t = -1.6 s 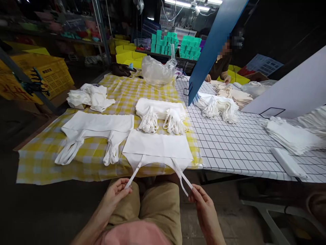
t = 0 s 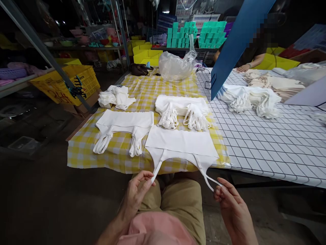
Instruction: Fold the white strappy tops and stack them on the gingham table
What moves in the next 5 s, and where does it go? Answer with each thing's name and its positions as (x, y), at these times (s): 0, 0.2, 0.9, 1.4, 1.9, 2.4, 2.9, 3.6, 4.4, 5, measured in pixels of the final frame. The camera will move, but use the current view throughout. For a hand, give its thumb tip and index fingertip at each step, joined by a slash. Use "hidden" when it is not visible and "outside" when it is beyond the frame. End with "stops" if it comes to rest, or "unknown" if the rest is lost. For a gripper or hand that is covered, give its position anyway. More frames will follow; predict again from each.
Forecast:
white strappy top: (181, 144) (181, 144) (180, 143) (181, 144) (180, 143) (180, 144) (181, 143) (179, 145) (192, 131) (184, 148)
left hand: (152, 179)/(154, 178) (155, 183)/(157, 183) (157, 188)/(160, 188) (159, 191)/(164, 191) (159, 191)/(165, 191) (161, 191)/(167, 193) (155, 173)/(161, 170) (155, 132)/(153, 133) (153, 124)/(153, 127) (147, 142)/(148, 145)
right hand: (221, 186)/(219, 179) (220, 186)/(218, 179) (224, 185)/(224, 180) (225, 186)/(224, 183) (221, 187)/(220, 183) (216, 187)/(215, 184) (208, 183)/(204, 179) (207, 139)/(209, 142) (235, 137)/(230, 136) (231, 155)/(224, 155)

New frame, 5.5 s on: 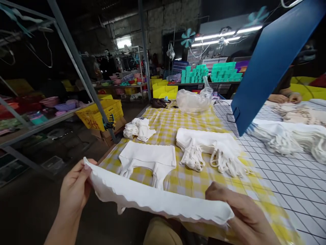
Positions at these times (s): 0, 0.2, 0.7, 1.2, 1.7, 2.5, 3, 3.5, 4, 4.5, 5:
white strappy top: (153, 199) (139, 182) (147, 156) (149, 154) (147, 149) stops
white strappy top: (208, 140) (208, 140) (208, 140) (208, 140) (208, 140) (208, 140) (204, 137) (204, 137) (203, 137) (203, 138) (215, 127)
left hand: (94, 165)/(94, 164) (100, 147)/(100, 151) (128, 142)/(129, 145) (131, 141)/(128, 141) (143, 159)/(141, 152) (183, 134)/(180, 132) (182, 131)/(179, 130) (184, 129)/(183, 130) (181, 129)/(182, 126) (182, 131)/(181, 130) (186, 113)/(184, 116)
right hand: (221, 207)/(210, 213) (181, 166)/(185, 179) (173, 151)/(173, 155) (174, 148)/(174, 146) (177, 164)/(173, 158) (230, 141)/(232, 140) (231, 137)/(230, 136) (230, 136)/(229, 139) (230, 135)/(227, 137) (227, 137)/(230, 142) (252, 126)/(250, 126)

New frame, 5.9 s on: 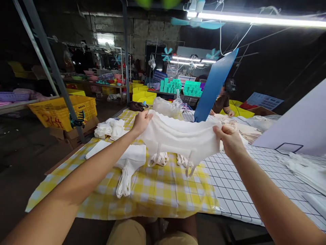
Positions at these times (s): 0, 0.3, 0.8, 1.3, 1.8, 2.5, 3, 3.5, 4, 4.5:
white strappy top: (181, 138) (184, 138) (172, 200) (185, 194) (173, 185) (170, 185) stops
left hand: (152, 114)/(152, 118) (148, 125)/(150, 127) (131, 210)/(139, 215) (133, 168)/(133, 174) (152, 177)/(154, 172) (158, 221)/(157, 219) (153, 170)/(153, 173) (153, 166)/(153, 169) (155, 167)/(154, 171) (152, 164)/(152, 170)
right hand: (213, 125)/(213, 128) (217, 142)/(215, 144) (210, 214)/(207, 216) (234, 189)/(230, 184) (194, 179)/(195, 178) (185, 210)/(192, 210) (190, 187)/(191, 190) (189, 181)/(189, 185) stops

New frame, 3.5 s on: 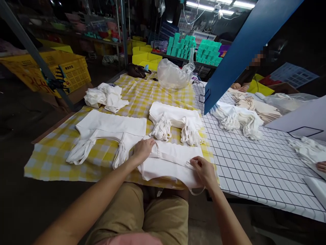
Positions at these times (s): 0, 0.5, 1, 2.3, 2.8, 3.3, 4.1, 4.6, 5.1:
left hand: (154, 142)/(153, 144) (155, 143)/(154, 146) (152, 140)/(152, 146) (146, 173)/(139, 184) (144, 175)/(142, 186) (144, 183)/(143, 188) (146, 182)/(145, 179) (151, 181)/(147, 180) (142, 215)/(147, 210)
right hand: (192, 160)/(191, 162) (191, 160)/(191, 162) (190, 160)/(191, 162) (207, 194)/(212, 192) (195, 190)/(194, 193) (195, 198)/(197, 197) (206, 199)/(203, 200) (201, 223)/(196, 225) (204, 209)/(201, 202)

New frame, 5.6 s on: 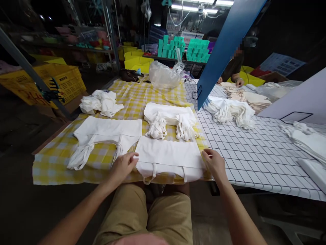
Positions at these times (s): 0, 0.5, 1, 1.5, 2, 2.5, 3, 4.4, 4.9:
white strappy top: (170, 157) (169, 157) (185, 117) (171, 166) (171, 167) (142, 172) (58, 136) (109, 123) (108, 118)
left hand: (138, 159)/(140, 157) (144, 143)/(142, 143) (144, 102)/(141, 106) (136, 175)/(141, 177) (132, 171)/(143, 172) (63, 156)/(67, 154) (2, 132)/(2, 135) (91, 124)/(86, 117) (98, 130)/(95, 121)
right hand: (203, 152)/(202, 152) (194, 148)/(197, 151) (229, 115)/(230, 113) (209, 180)/(205, 178) (211, 178)/(205, 177) unknown

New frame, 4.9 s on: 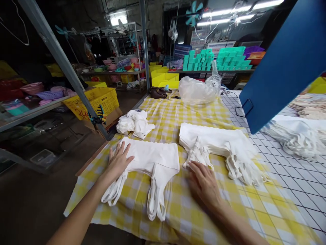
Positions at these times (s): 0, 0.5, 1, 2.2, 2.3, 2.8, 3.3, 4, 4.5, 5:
white strappy top: (214, 138) (214, 138) (214, 138) (235, 128) (249, 128) outside outside (291, 232) (222, 199) (275, 160)
left hand: (131, 155)/(129, 144) (166, 179)/(171, 165) (178, 138)/(176, 134) (195, 110)/(192, 111) (198, 105)/(193, 108) (222, 98)/(211, 103) (224, 126)/(214, 132) (192, 162)/(191, 160) (188, 168)/(188, 171) (208, 124)/(200, 124)
right hand: (192, 173)/(187, 164) (228, 172)/(223, 166) (250, 147)/(247, 143) (292, 126)/(289, 130) outside/(323, 128) unknown

